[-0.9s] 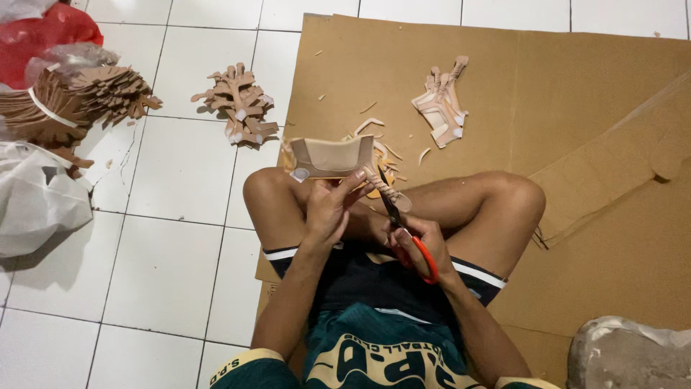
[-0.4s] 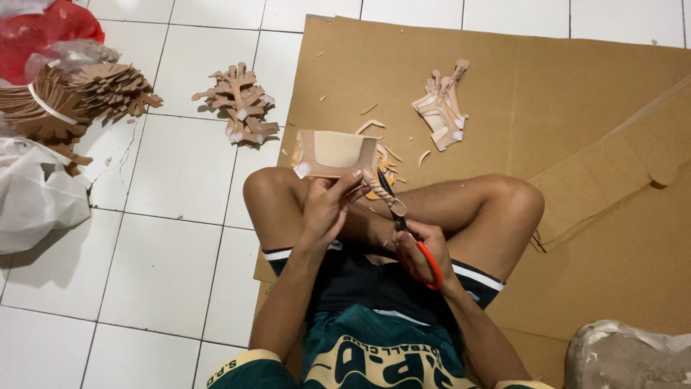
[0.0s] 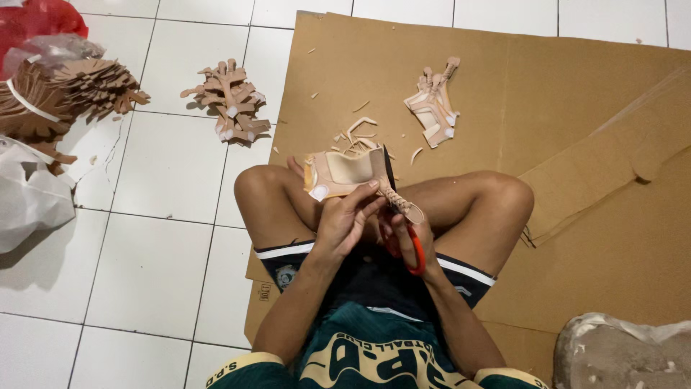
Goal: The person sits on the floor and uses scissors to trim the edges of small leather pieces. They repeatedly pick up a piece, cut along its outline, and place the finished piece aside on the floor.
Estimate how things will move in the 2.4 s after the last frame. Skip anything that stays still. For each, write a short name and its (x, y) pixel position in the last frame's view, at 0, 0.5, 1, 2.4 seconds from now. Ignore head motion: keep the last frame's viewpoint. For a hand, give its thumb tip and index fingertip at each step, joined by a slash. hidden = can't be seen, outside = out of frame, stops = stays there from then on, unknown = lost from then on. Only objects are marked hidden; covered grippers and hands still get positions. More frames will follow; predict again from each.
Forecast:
red-handled scissors: (403, 218) (409, 221) (398, 235) (400, 232)
beige leather piece with cream panel and braided strap: (352, 173) (352, 133) (373, 162) (384, 159)
left hand: (369, 187)/(372, 181) (337, 156)/(332, 135) (350, 181)/(354, 151) (369, 189)/(362, 155)
right hand: (400, 215)/(385, 228) (402, 216)/(390, 219) (384, 236)/(384, 242) (395, 228)/(382, 237)

